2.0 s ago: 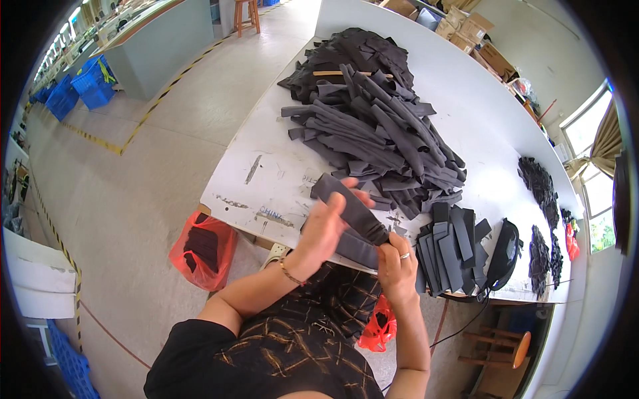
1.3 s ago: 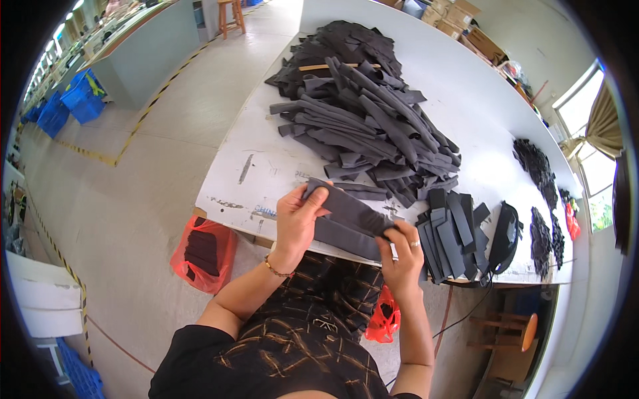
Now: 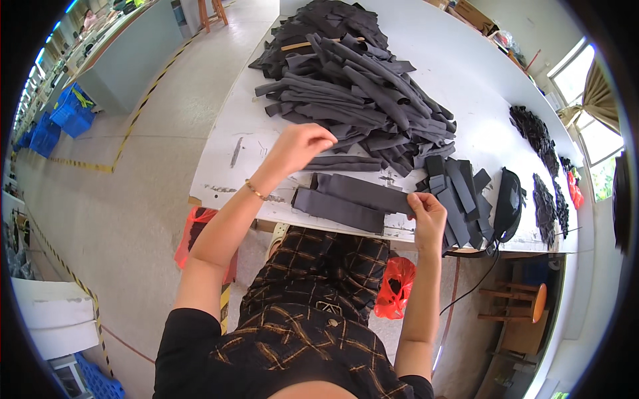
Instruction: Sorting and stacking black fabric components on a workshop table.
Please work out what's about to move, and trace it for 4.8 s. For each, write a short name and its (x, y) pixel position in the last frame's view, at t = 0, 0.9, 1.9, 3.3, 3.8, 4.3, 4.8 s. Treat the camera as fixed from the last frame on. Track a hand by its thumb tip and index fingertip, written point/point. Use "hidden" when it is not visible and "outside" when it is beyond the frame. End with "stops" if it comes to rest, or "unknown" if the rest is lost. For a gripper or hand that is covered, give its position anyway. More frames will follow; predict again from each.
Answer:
dark gray fabric sleeve with insert: (367, 194) (350, 191) (350, 191) hidden hidden hidden hidden
dark gray fabric sleeve: (341, 163) (346, 149) (291, 145) (286, 151) (296, 152) (301, 155) (299, 165)
flat black insert strip: hidden hidden (381, 203) (350, 195) (353, 196) (354, 181) (347, 195)
left hand: (329, 143)/(331, 140) (331, 142)/(328, 150) (291, 164)/(290, 154) (295, 144)/(301, 144) (310, 158)/(310, 140) (318, 162)/(317, 142) (330, 160)/(334, 139)
right hand: (411, 195)/(409, 197) (445, 221)/(446, 219) (369, 221)/(388, 215) (356, 216)/(360, 187) (355, 212)/(355, 190) (366, 194)/(363, 178) (335, 201)/(347, 173)

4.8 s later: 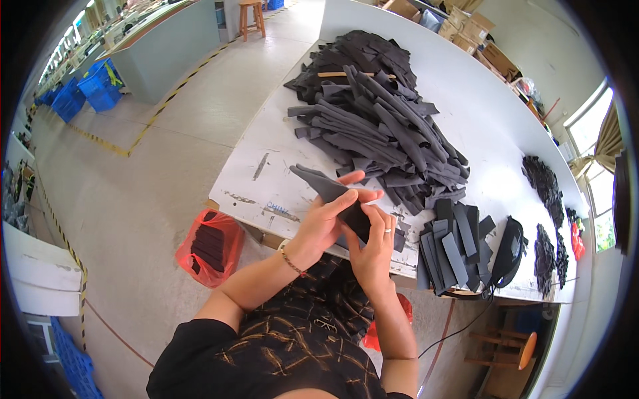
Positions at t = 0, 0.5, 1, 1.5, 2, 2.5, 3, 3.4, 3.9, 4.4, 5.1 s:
dark gray fabric sleeve: (330, 192) (314, 179) (322, 183) (322, 179) (335, 177) (336, 187) (326, 184) stops
left hand: (352, 191)/(358, 172) (355, 191)/(362, 189) (347, 179)/(358, 186) (338, 169)/(348, 169) (351, 173)/(356, 172) (350, 174)/(358, 186) (339, 175)/(357, 183) (341, 187)/(359, 190) (344, 193)/(360, 197) (340, 184)/(358, 186) (321, 173)/(346, 167)
right hand: (349, 229)/(366, 206) (360, 235)/(366, 226) (370, 243)/(372, 239) (360, 234)/(363, 231) (369, 243)/(374, 241) (367, 241)/(371, 240) (362, 233)/(365, 230) (365, 234)/(368, 231) (360, 233)/(363, 228) (360, 233)/(363, 228) (364, 219)/(372, 220)

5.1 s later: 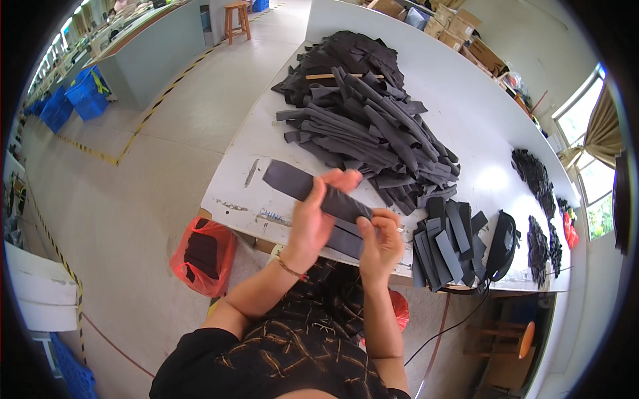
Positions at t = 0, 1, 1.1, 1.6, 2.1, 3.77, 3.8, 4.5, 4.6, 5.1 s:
dark gray fabric sleeve: (319, 193) (340, 211) (339, 212) (352, 216) (352, 219) (364, 203) (366, 205) (360, 228) (361, 228) (361, 220)
left hand: (314, 178)/(339, 172) (308, 190)/(315, 184) (307, 190)/(313, 184) (320, 196)/(324, 189) (336, 213)/(338, 208) (323, 167)/(326, 164) (326, 168)/(328, 163) (338, 219)/(340, 201) stops
right hand: (359, 223)/(367, 223) (377, 240)/(386, 238) (376, 241)/(386, 239) (384, 235)/(396, 218) (374, 232)/(381, 232) (401, 225)/(398, 220) (406, 223)/(403, 218) (394, 235)/(399, 231) (398, 236)/(405, 232) (396, 231)/(401, 226)

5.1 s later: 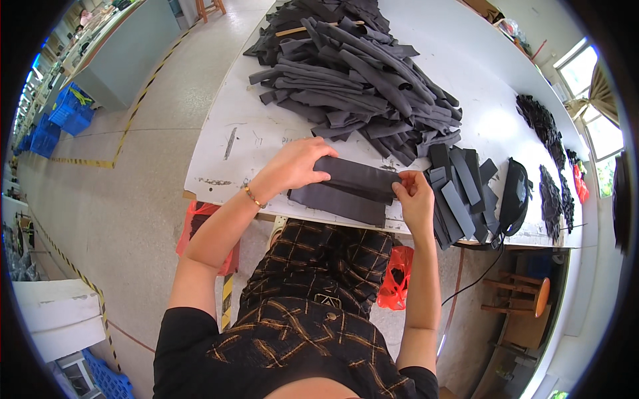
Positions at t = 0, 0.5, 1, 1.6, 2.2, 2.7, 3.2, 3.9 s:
flat black insert strip: hidden hidden hidden hidden hidden hidden (419, 206) (370, 196)
left hand: (326, 178)/(332, 156) (323, 183)/(333, 158) (322, 185)/(339, 164) (317, 177)/(329, 154) (347, 91)/(343, 109) (333, 86)/(331, 96) (309, 82)/(305, 81) (314, 123)/(320, 123)
right hand: (396, 185)/(401, 178) (393, 189)/(393, 182) (390, 187)/(390, 177) (401, 181)/(403, 169) (448, 211)/(451, 201) (461, 212)/(464, 195) (409, 218)/(427, 208) (362, 211)/(374, 180)

